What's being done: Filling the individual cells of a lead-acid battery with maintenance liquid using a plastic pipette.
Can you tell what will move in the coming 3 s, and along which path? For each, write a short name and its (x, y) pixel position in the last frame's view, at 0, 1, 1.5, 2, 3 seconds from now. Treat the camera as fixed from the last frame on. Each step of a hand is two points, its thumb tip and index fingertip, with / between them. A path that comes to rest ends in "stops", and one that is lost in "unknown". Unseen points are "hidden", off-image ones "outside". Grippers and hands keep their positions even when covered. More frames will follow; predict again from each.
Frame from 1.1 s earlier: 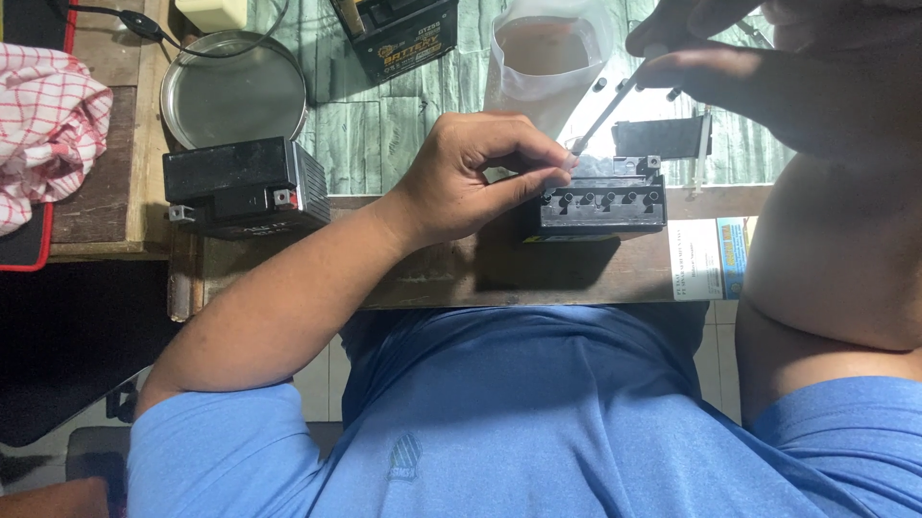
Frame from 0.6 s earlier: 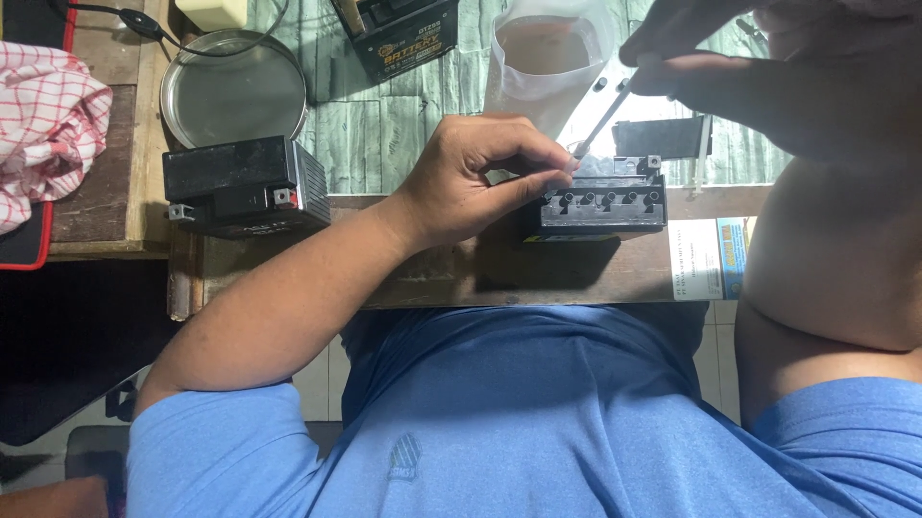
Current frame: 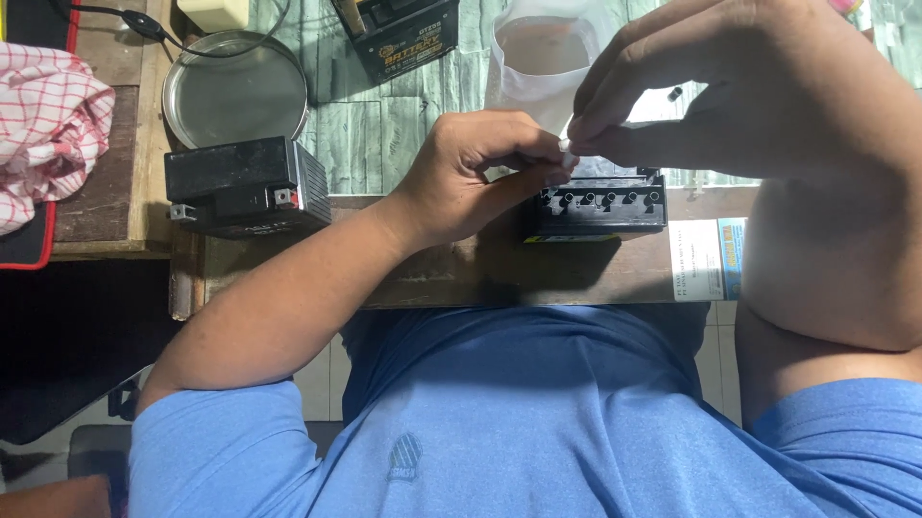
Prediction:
thin clear plastic pipette: (568, 152) (564, 176) (566, 168) (584, 148) (564, 167)
right hand: (581, 149)/(585, 140) (577, 176)/(577, 173) (576, 171)/(588, 167) (618, 127)/(617, 107) (573, 182)/(581, 165)

